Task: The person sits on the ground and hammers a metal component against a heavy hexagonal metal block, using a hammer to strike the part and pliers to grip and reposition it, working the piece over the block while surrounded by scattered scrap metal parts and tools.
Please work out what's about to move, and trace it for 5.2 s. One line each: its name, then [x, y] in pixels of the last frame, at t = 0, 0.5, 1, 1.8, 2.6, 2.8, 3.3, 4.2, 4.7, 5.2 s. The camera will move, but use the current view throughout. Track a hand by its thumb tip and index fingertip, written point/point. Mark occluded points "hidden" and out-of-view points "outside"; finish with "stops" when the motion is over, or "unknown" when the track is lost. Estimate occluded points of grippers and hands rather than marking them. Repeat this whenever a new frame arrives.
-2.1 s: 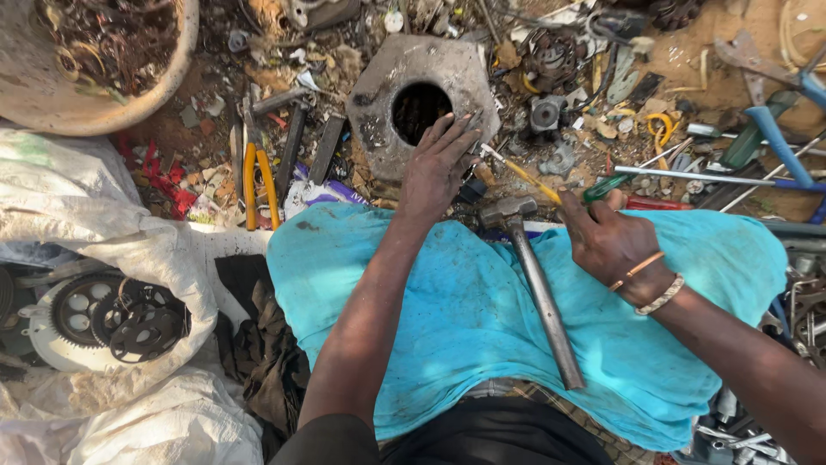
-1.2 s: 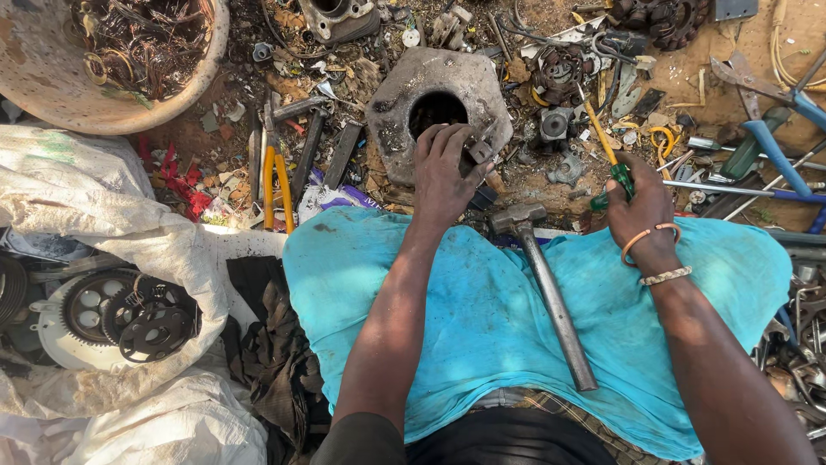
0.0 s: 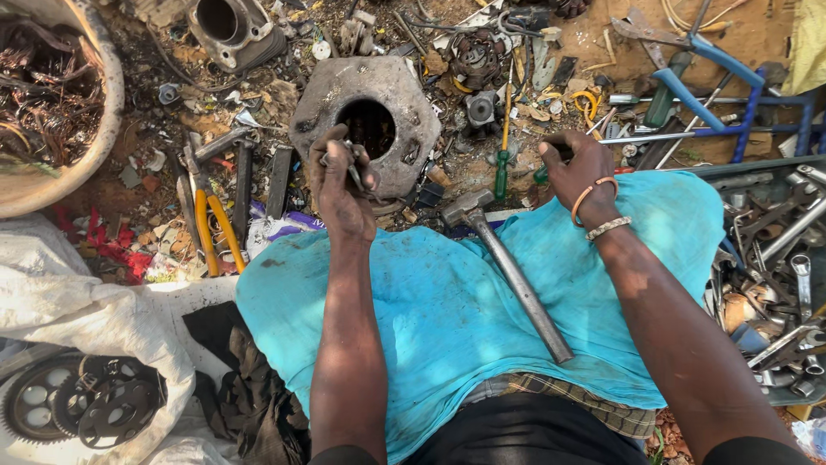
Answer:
yellow-handled pliers: [208, 209] [208, 209] [202, 217] [164, 290] [136, 256] [136, 234] [491, 185] [455, 183] [471, 157] [477, 160]
small gray metal component: [352, 165] [136, 264] hidden hidden hidden hidden [399, 239] [388, 201] [426, 187] [431, 190]
left hand: [332, 145]/[336, 132] [95, 244]/[107, 237] [212, 219]/[201, 223] [188, 310]/[193, 309] [172, 289]/[170, 307] [195, 291]/[205, 297] [430, 217]/[424, 241] [403, 210]/[391, 184] [437, 206]/[420, 170] [438, 196]/[432, 169]
right hand: [542, 149]/[547, 145] [534, 151]/[546, 146] [531, 149]/[543, 146] [519, 156]/[527, 150] [520, 155]/[530, 148] [494, 158]/[496, 138] [478, 187]/[449, 171] [465, 182]/[437, 168] [454, 191]/[458, 168] [453, 192]/[460, 159]

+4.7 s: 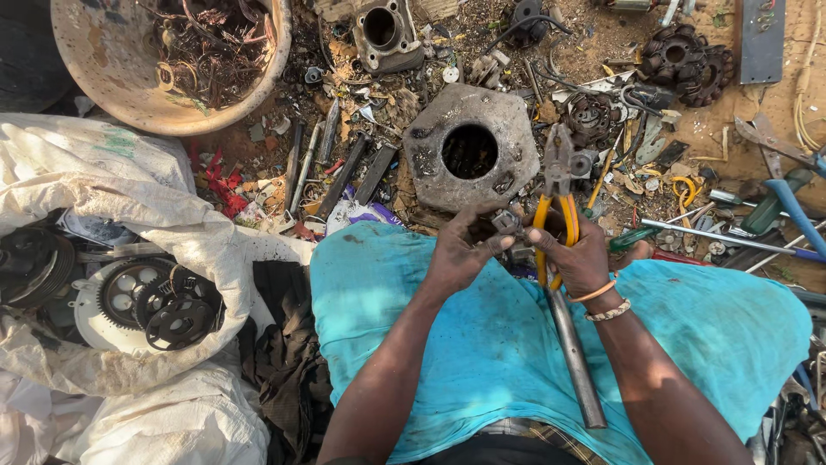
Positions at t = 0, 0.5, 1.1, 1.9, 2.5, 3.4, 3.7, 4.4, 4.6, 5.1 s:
yellow-handled pliers: [556, 209] [563, 213] [546, 229] [618, 199] stops
steel hammer: [568, 333] [568, 333] [568, 333] [568, 333] [563, 322] [552, 315] [549, 320] [455, 245] [448, 247] [452, 242]
small gray metal component: [505, 222] [508, 226] [470, 211] [402, 181] [408, 174] [424, 179] [418, 184] [430, 184] stops
left hand: [509, 243]/[504, 206] [514, 235]/[515, 209] [481, 208]/[480, 202] [414, 169]/[408, 163] [417, 173]/[415, 173] [424, 172]/[413, 175] [418, 175]/[411, 176] [424, 176]/[417, 181] stops
right hand: [530, 235]/[538, 216] [529, 235]/[544, 208] [541, 241]/[537, 226] [618, 213]/[632, 191] [556, 319]/[580, 294] [550, 274]/[544, 271] [545, 274]/[546, 279] [462, 242]/[485, 200] [449, 236]/[467, 198] [457, 235]/[471, 193]

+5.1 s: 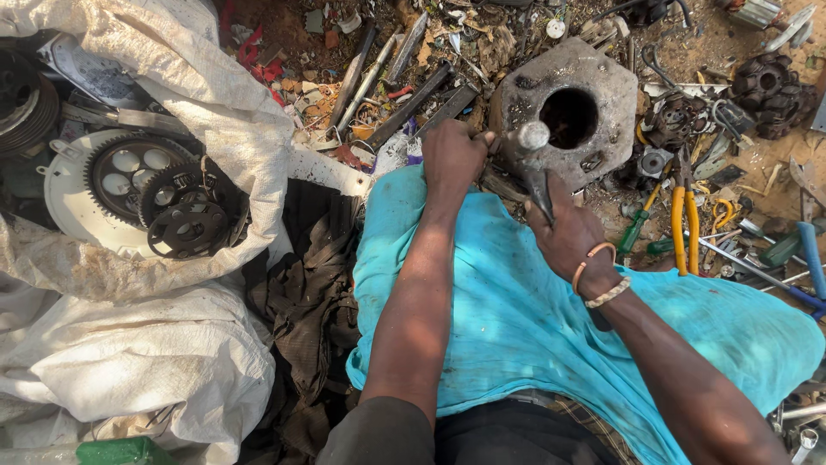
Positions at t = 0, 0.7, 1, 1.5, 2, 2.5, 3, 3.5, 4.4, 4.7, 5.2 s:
yellow-handled pliers: [684, 207] [684, 207] [684, 207] [684, 207] [684, 207] [684, 207] [666, 198] [700, 221] [667, 237] [666, 248] [651, 257]
steel hammer: [546, 211] [618, 199] [569, 203] [575, 212] [585, 213] [591, 300] [593, 308] stops
small gray metal component: [492, 143] [495, 146] [493, 142] [493, 143] [492, 143] [473, 133] [540, 174] [575, 180] [617, 195] [619, 198] [599, 213]
left hand: [493, 134]/[479, 140] [492, 135]/[475, 142] [491, 134]/[478, 140] [493, 133]/[476, 140] [489, 134]/[476, 139] [482, 128]/[471, 124] [536, 169]/[543, 160] [570, 172]/[574, 162] [614, 189]/[615, 165] [618, 199]/[612, 175] [598, 183]/[594, 194]
right hand: [526, 204]/[548, 165] [579, 206]/[622, 165] [552, 204]/[581, 162] [555, 212]/[588, 170] [558, 212]/[591, 176] [562, 259]/[550, 261] [624, 210]/[673, 194] [647, 216]/[645, 206] [610, 228]/[629, 193] [605, 236]/[626, 205] [604, 245]/[619, 229]

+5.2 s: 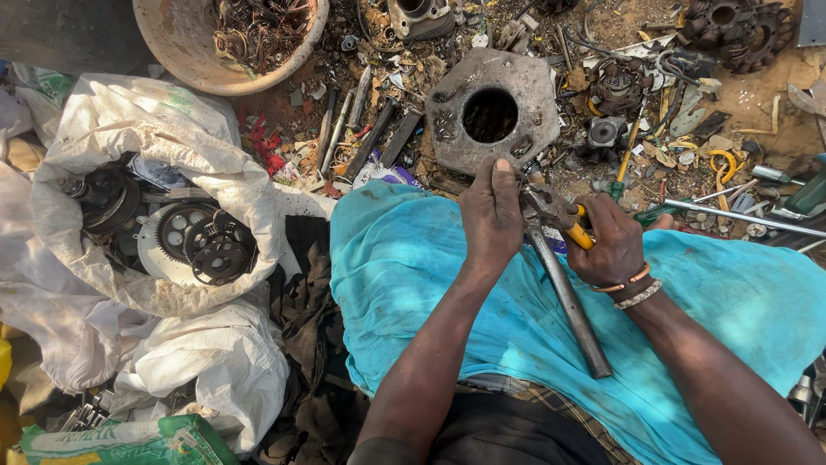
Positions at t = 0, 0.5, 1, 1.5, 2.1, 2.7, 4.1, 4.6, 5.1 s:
yellow-handled pliers: [573, 223] [564, 233] [556, 211] [562, 218] [571, 193] [583, 200] [565, 196] stops
small gray metal component: [520, 191] [501, 236] [499, 182] [509, 185] [522, 161] [521, 182] [511, 168] [502, 162] [488, 171]
left hand: [503, 164]/[516, 175] [515, 196]/[520, 226] [520, 212]/[493, 158] [501, 167]/[510, 180] [531, 178]/[520, 129] [517, 158]/[521, 190] [516, 178]/[506, 150] [502, 201]/[498, 143] [513, 175]/[492, 133]
right hand: [568, 223]/[575, 204] [580, 239]/[581, 204] [546, 219]/[558, 208] [561, 228]/[568, 205] [559, 212]/[563, 208] [577, 209]/[590, 191] [553, 220]/[558, 206] [552, 212]/[564, 201] [552, 216]/[562, 198]

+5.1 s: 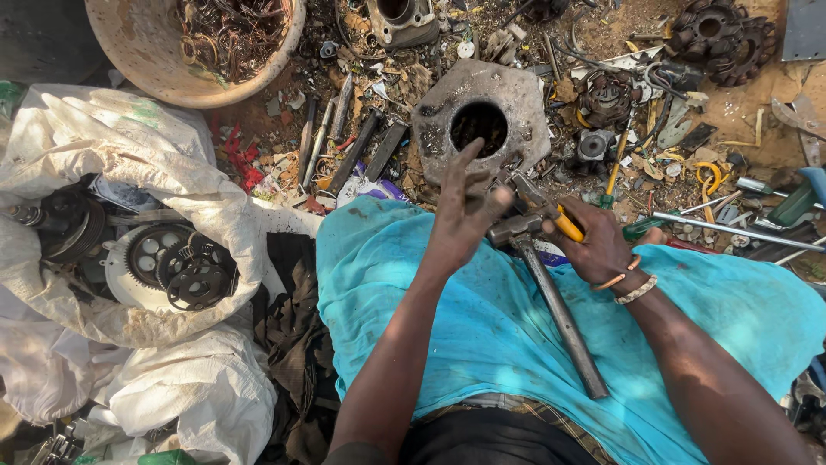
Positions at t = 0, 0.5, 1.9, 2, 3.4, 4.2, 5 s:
yellow-handled pliers: [559, 218] [561, 217] [662, 162] [675, 162] [660, 162] [679, 170] [640, 185]
small gray metal component: [479, 189] [506, 201] [479, 160] [494, 138] [118, 244] [448, 141] [427, 151]
left hand: [505, 194]/[481, 149] [492, 188]/[500, 196] [501, 139]/[505, 156] [525, 129]/[520, 133] [153, 221]/[114, 226] [443, 147]/[446, 121] [429, 150]/[420, 144]
right hand: [543, 230]/[552, 210] [547, 225]/[559, 204] [646, 158]/[634, 158] [664, 152]/[648, 155] [665, 139]/[652, 152] [652, 169]/[681, 154] [563, 320]/[587, 299]

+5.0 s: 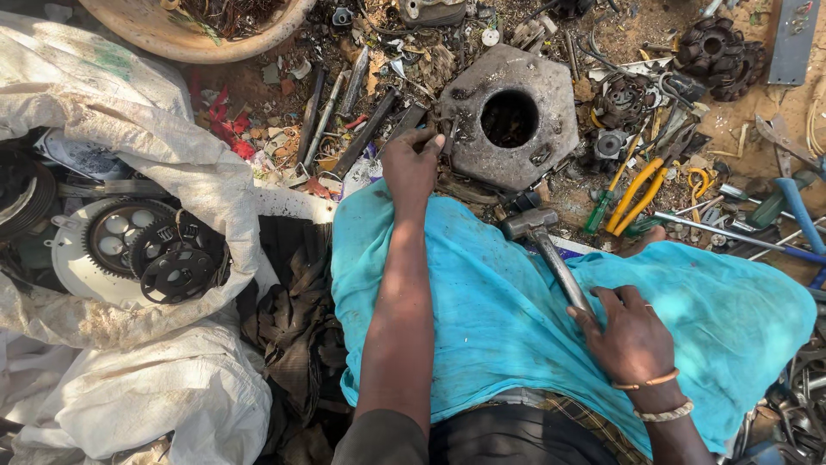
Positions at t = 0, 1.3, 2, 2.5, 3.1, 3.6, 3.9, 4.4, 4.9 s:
steel hammer: [573, 292] [588, 274] [584, 279] [579, 283] [568, 290] [495, 213] [512, 202] [517, 198] [500, 215]
small gray metal component: [438, 139] [441, 145] [441, 147] [436, 152] [443, 155] [450, 152] stops
left hand: [441, 138]/[430, 131] [458, 146]/[434, 138] [445, 149]/[439, 155] [440, 155]/[432, 151] [438, 151]/[438, 142] [445, 150]/[447, 143] [448, 150]/[448, 144] [452, 155]/[450, 151] [450, 153]/[445, 154]
right hand: [572, 313]/[592, 292] [590, 263]/[566, 262] [591, 267]/[560, 256] [578, 269]/[546, 255] [554, 294]/[552, 265] [493, 223]/[509, 177] [509, 228]/[536, 174] [518, 223]/[540, 169] [498, 230]/[513, 183]

